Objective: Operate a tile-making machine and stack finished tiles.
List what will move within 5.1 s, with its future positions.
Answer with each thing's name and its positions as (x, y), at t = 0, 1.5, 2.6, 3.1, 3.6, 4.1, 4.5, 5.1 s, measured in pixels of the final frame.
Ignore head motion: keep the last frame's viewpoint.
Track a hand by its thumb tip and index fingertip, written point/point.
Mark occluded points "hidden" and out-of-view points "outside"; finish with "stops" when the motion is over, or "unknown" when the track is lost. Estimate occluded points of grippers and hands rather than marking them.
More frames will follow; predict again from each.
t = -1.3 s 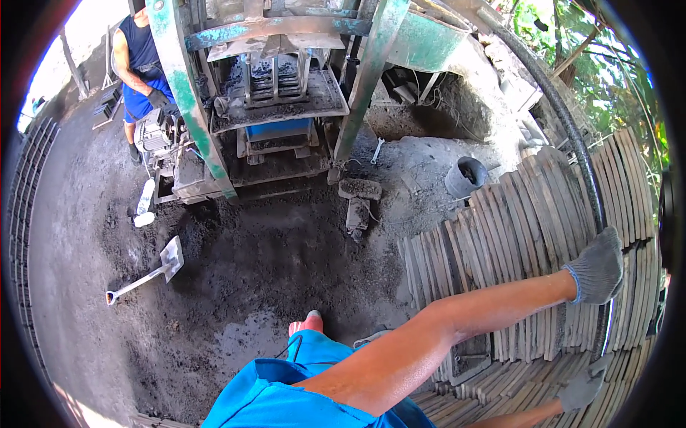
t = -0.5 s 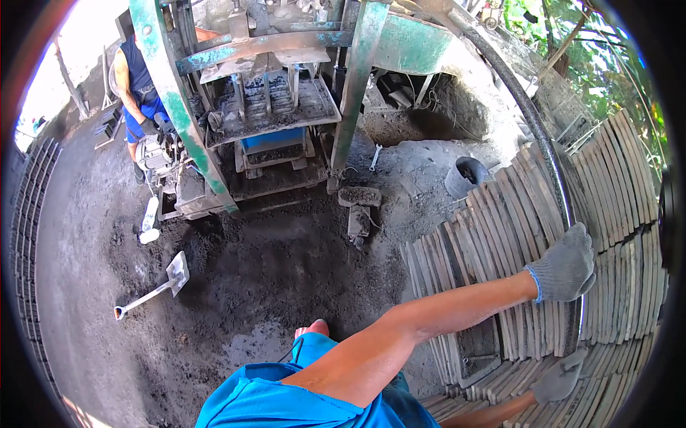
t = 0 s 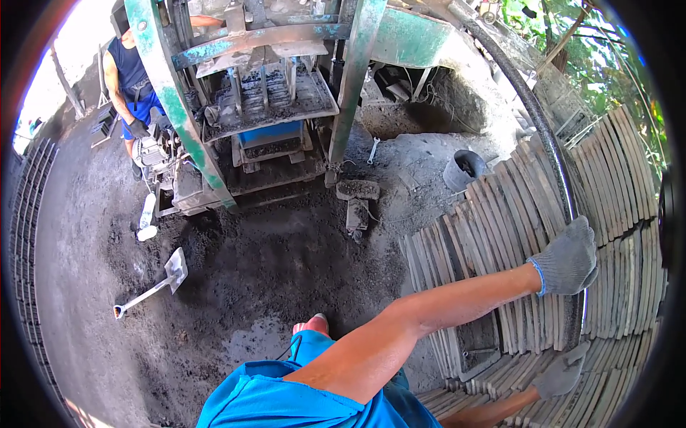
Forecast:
long black metal machine lever: (549, 141) (553, 150) (555, 155) (553, 145) (551, 139) (557, 154) (559, 176) (569, 213)
left hand: (591, 273)/(579, 265) (590, 275)/(578, 266) (589, 274)/(578, 266) (590, 273)/(579, 262) (591, 270)/(581, 258) (586, 285)/(576, 276) (585, 305)/(573, 293) (589, 307)/(577, 295)
right hand: (585, 347)/(584, 349) (583, 350)/(586, 347) (584, 351)/(588, 347) (587, 347)/(586, 350) (587, 343)/(589, 340) (581, 337)/(584, 333) (577, 338)/(579, 334) (566, 354)/(579, 345)

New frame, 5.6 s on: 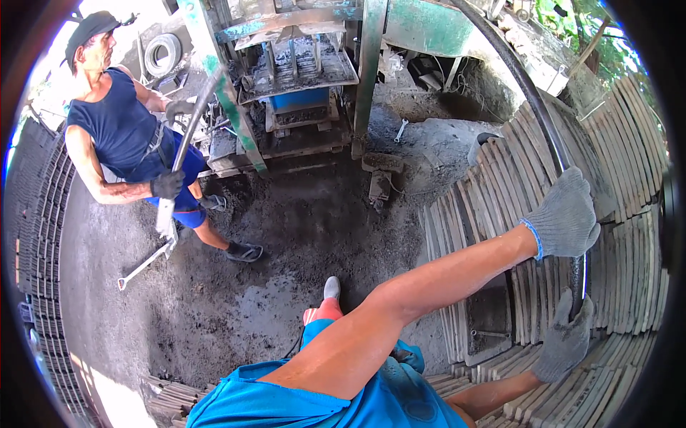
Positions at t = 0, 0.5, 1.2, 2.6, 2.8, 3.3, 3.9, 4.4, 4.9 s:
long black metal machine lever: (544, 122) (549, 126) (550, 131) (556, 143) stops

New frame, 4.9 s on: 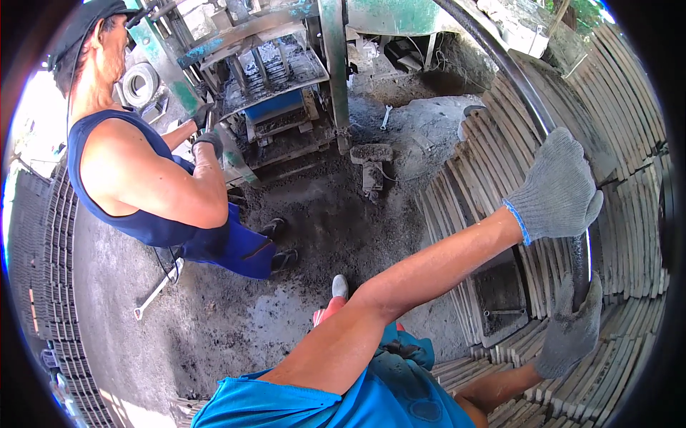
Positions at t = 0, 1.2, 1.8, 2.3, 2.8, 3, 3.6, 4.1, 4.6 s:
long black metal machine lever: (534, 107) (536, 105) (535, 105) (538, 104) (538, 102) (538, 103) (578, 94) (579, 89) (574, 87)
left hand: (595, 198)/(572, 195) (596, 200)/(574, 193) (595, 201)/(575, 194) (597, 201)/(576, 197) (597, 203)/(578, 195) (597, 203)/(580, 193) (634, 191)/(616, 182) (630, 197)/(628, 166) (628, 196)/(627, 166)
right hand: (570, 285)/(596, 276) (574, 307)/(595, 292) (575, 303)/(597, 292) (587, 319)/(601, 312) (587, 317)/(602, 309) (586, 318)/(607, 313) (637, 334)/(642, 324) (631, 338)/(639, 334) (632, 340)/(639, 332)

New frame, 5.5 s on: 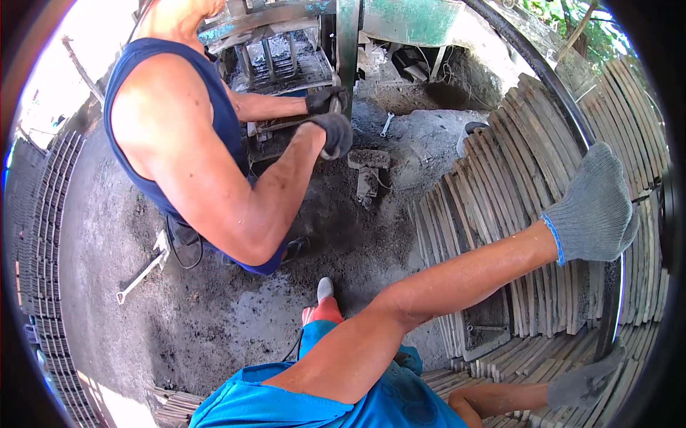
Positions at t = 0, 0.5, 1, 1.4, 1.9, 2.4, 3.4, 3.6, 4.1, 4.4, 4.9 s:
long black metal machine lever: (579, 122) (583, 126) (585, 123) (587, 127) (593, 133) (591, 136) (600, 150) (568, 176) (555, 149) (563, 79) (518, 81)
left hand: (622, 230)/(617, 207) (617, 236)/(613, 212) (623, 227)/(617, 204) (621, 225)/(609, 207) (623, 225)/(610, 212) (624, 223)/(606, 215) (619, 224)/(601, 217) (579, 238)/(563, 231) (503, 324)/(514, 307) (417, 335)/(415, 327) (346, 336)/(347, 332)
right hand: (615, 359)/(619, 349) (614, 362)/(620, 348) (611, 363)/(617, 353) (608, 361)/(617, 351) (602, 361)/(619, 353) (601, 356)/(615, 348) (599, 353)/(613, 347) (549, 344)/(565, 341) (589, 339)/(596, 327) (630, 331)/(637, 322) (597, 333)/(606, 327)

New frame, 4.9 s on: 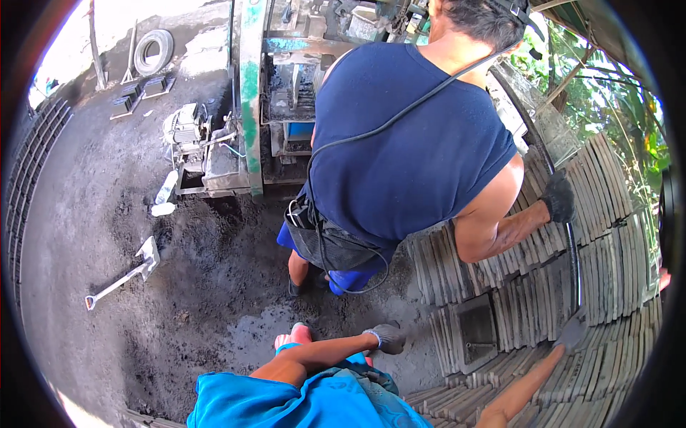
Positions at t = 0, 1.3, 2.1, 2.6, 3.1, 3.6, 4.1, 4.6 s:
long black metal machine lever: (549, 171) (530, 170) (619, 168) (525, 166) (548, 159) stops
left hand: (399, 347)/(395, 345) (463, 334)/(460, 330) (451, 360)/(445, 358) (434, 350)/(427, 347) (410, 349)/(403, 347) (396, 351)/(390, 349) (391, 364)/(384, 362) (372, 353)/(367, 351)
right hand: (580, 309)/(584, 308) (559, 312)/(565, 313) (596, 327)/(607, 323) (584, 314)/(596, 308) (490, 344)/(478, 345) (419, 357)/(409, 364) (395, 353)/(386, 360) (409, 357)/(406, 358)

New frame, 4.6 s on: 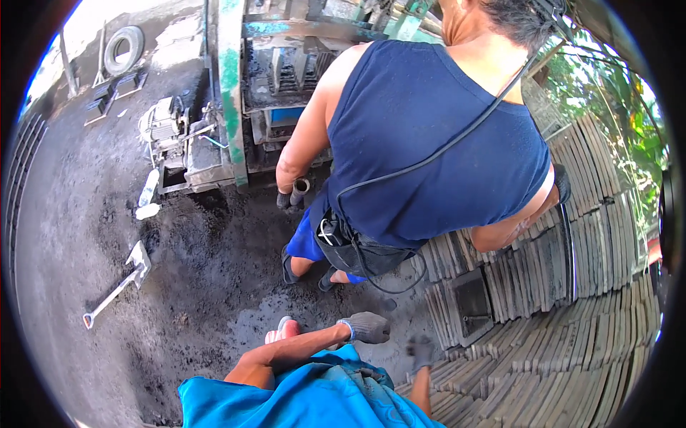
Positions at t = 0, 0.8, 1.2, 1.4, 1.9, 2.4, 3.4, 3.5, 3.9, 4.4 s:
long black metal machine lever: (564, 212) (547, 183) (545, 172) (547, 179) (556, 201) (556, 187) (557, 191) (558, 189) (549, 178) (550, 178)
left hand: (384, 337)/(377, 335) (444, 344)/(436, 341) (443, 348)/(436, 346) (452, 340)/(445, 339) (539, 298)/(544, 290) (570, 272)/(565, 266) (568, 276)/(560, 270) (568, 276)/(561, 271) (566, 275)/(561, 268) (562, 273)/(560, 267)
right hand: (415, 336)/(412, 338) (565, 282)/(564, 279) (554, 281)/(560, 284) (555, 274)/(560, 277) (556, 276)/(559, 277) (549, 286)/(558, 280) (553, 291)/(564, 284) stops

